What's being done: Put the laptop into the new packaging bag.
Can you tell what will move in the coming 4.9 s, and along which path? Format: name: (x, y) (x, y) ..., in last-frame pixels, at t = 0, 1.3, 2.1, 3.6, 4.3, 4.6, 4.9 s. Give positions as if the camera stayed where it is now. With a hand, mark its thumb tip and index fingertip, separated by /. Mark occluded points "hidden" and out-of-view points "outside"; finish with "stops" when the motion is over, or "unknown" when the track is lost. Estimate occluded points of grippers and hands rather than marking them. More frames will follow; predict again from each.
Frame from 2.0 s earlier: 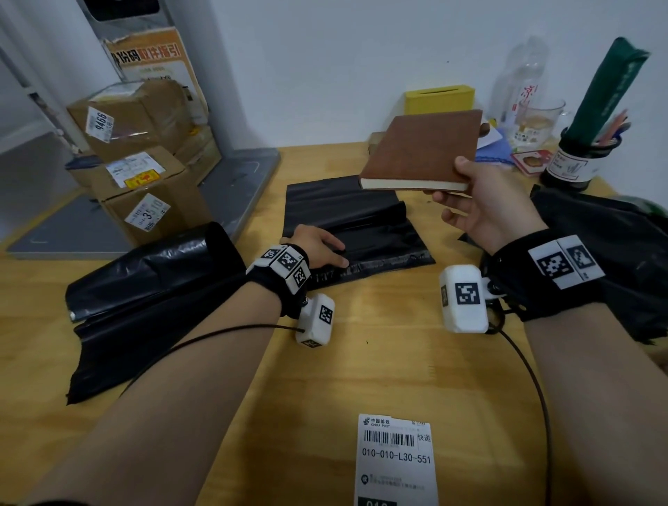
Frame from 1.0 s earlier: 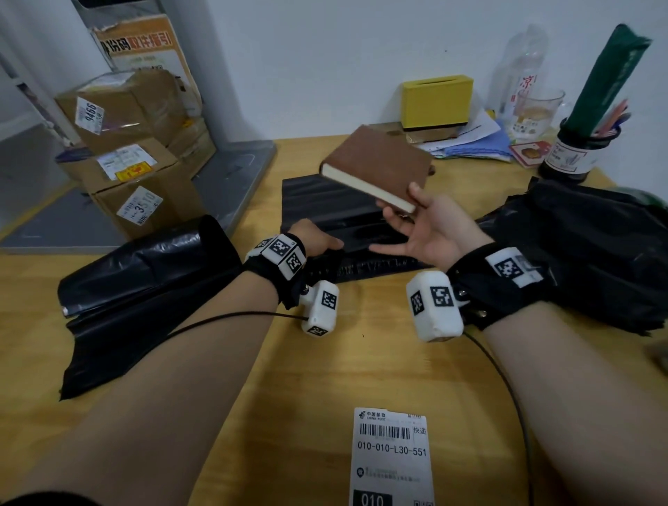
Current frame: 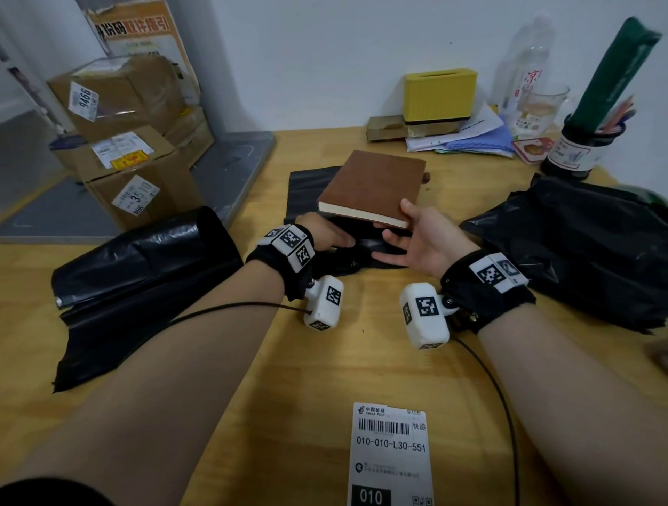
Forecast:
brown notebook: (374, 187) (419, 253) (395, 265) (350, 265) (350, 259) (347, 246) (344, 179)
flat black plastic mailer bag: (336, 221) (334, 199) (352, 198) (353, 209) (348, 202) (344, 198) (345, 206)
left hand: (362, 246)/(344, 239) (345, 223)/(339, 232) (346, 213)/(336, 225) (313, 225)/(309, 215) (302, 247)/(298, 253) (293, 238)/(292, 244) (283, 198)/(296, 197)
right hand: (399, 203)/(384, 211) (476, 222)/(466, 238) (453, 234)/(448, 249) (402, 263)/(408, 275) (402, 246)/(400, 255) (400, 235)/(388, 244) (409, 180)/(396, 189)

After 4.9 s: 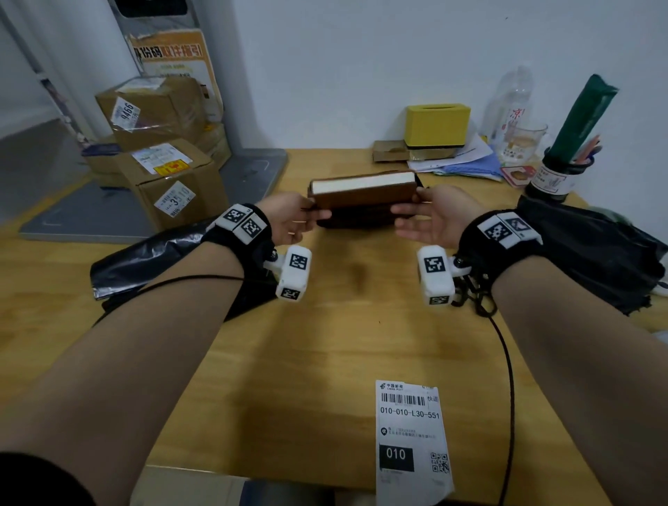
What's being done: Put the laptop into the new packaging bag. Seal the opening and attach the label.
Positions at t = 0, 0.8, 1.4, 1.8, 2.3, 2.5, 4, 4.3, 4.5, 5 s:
flat black plastic mailer bag: (363, 215) (362, 160) (360, 130) (357, 151) (361, 203) (364, 217) (366, 216) (364, 217) stops
left hand: (309, 206)/(320, 206) (288, 86)/(294, 92) (296, 66)/(299, 74) (297, 138)/(296, 144) (312, 221)/(315, 228) (313, 246)/(316, 249) (352, 244)/(352, 237) (353, 246)/(356, 239) (352, 244)/(352, 238) (330, 239)/(328, 239)
right hand: (419, 195)/(408, 202) (439, 81)/(427, 96) (436, 76)/(424, 83) (422, 138)/(417, 144) (426, 211)/(426, 218) (422, 245)/(430, 250) (355, 240)/(355, 246) (354, 238)/(352, 245) (358, 236)/(356, 242) (367, 220)/(364, 224)

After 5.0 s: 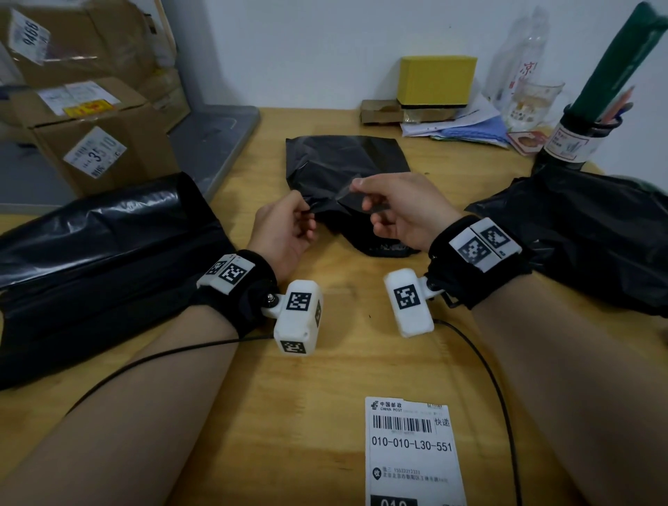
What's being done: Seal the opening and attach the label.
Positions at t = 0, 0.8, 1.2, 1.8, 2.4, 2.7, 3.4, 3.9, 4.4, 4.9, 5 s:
flat black plastic mailer bag: (347, 183) (351, 186) (352, 193) (352, 191) (354, 197) (353, 197) (351, 193) (355, 190) (354, 204) stops
left hand: (307, 209)/(304, 209) (277, 229)/(277, 220) (267, 235)/(278, 224) (268, 236)/(283, 223) (256, 249)/(278, 222) (268, 243)/(284, 223) (276, 232)/(283, 226) (289, 219)/(286, 225) (289, 241)/(277, 240) (290, 235)/(274, 230) (289, 232)/(272, 226)
right hand: (355, 184)/(351, 191) (433, 160)/(420, 169) (433, 222)/(458, 238) (482, 179)/(487, 182) (447, 235)/(432, 228) (453, 245)/(430, 234) (435, 234)/(431, 236) (451, 223)/(457, 236) (455, 236)/(472, 246) (456, 244)/(473, 254) (463, 242)/(478, 252)

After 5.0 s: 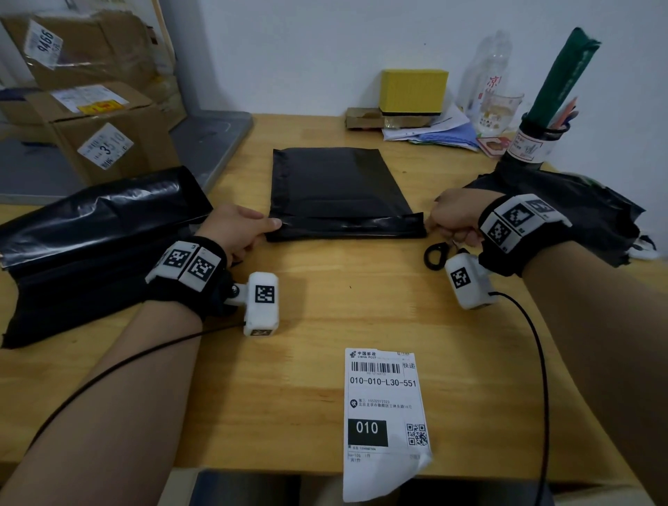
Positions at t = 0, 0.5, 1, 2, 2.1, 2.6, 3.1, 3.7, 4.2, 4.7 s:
left hand: (280, 218)/(264, 214) (305, 182)/(319, 199) (308, 199)/(324, 221) (278, 199)/(286, 211) (274, 193)/(285, 200) (317, 205)/(327, 230) (283, 214)/(293, 227) (364, 236)/(369, 239) (357, 282)/(356, 289) (370, 339)/(348, 339)
right hand: (432, 226)/(443, 233) (356, 190)/(351, 213) (344, 195)/(341, 203) (409, 208)/(407, 217) (415, 204)/(407, 210) (346, 196)/(345, 208) (398, 211)/(390, 223) (517, 158)/(529, 175) (445, 268)/(437, 276) (409, 353)/(439, 342)

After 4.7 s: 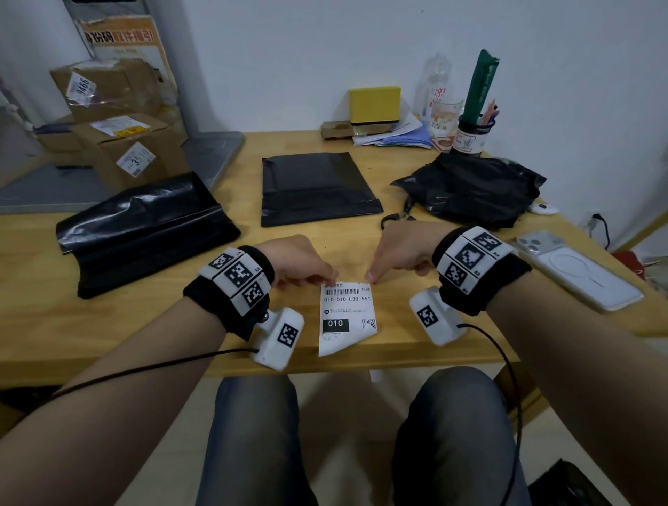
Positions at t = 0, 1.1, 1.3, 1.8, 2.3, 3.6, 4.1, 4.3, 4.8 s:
flat black plastic mailer bag: (315, 188) (315, 188) (315, 188) (315, 188) (315, 188) (315, 188) (317, 186) (309, 183) (307, 212)
white shipping label: (347, 315) (344, 314) (343, 314) (332, 257) (323, 167) (308, 166) (309, 165) (309, 162) (301, 186)
left hand: (337, 274)/(324, 279) (332, 278)/(333, 277) (334, 276)/(332, 275) (326, 237)/(331, 227) (293, 162)/(295, 167) (299, 167)/(285, 163) (289, 160)/(288, 162) (287, 165)/(286, 168) (283, 190)/(284, 194)
right hand: (365, 280)/(386, 272) (348, 260)/(369, 263) (335, 283)/(363, 284) (349, 230)/(351, 235) (342, 151)/(346, 157) (320, 168)/(323, 170) (327, 164)/(340, 164) (326, 159)/(334, 164) (325, 189)/(320, 197)

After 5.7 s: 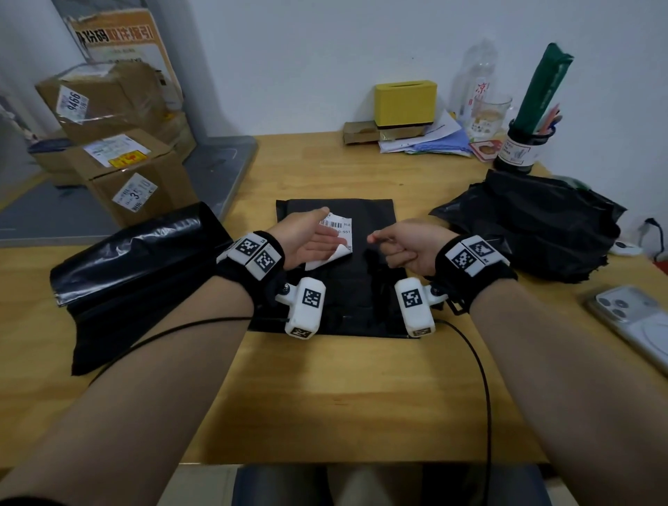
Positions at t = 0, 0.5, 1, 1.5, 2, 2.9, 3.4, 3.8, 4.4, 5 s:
left hand: (329, 208)/(338, 234) (330, 239)/(344, 264) (339, 218)/(357, 240) (312, 228)/(323, 256) (317, 212)/(333, 245) (303, 182)/(316, 203) (338, 199)/(348, 217) (320, 185)/(327, 203) (311, 178)/(324, 198) (315, 249)/(332, 262)
right hand: (376, 233)/(371, 242) (377, 237)/(370, 246) (383, 235)/(381, 241) (380, 230)/(391, 241) (383, 225)/(394, 236) (385, 200)/(389, 212) (390, 199)/(395, 210) (382, 204)/(389, 214) (380, 206)/(389, 216) (378, 210)/(385, 220)

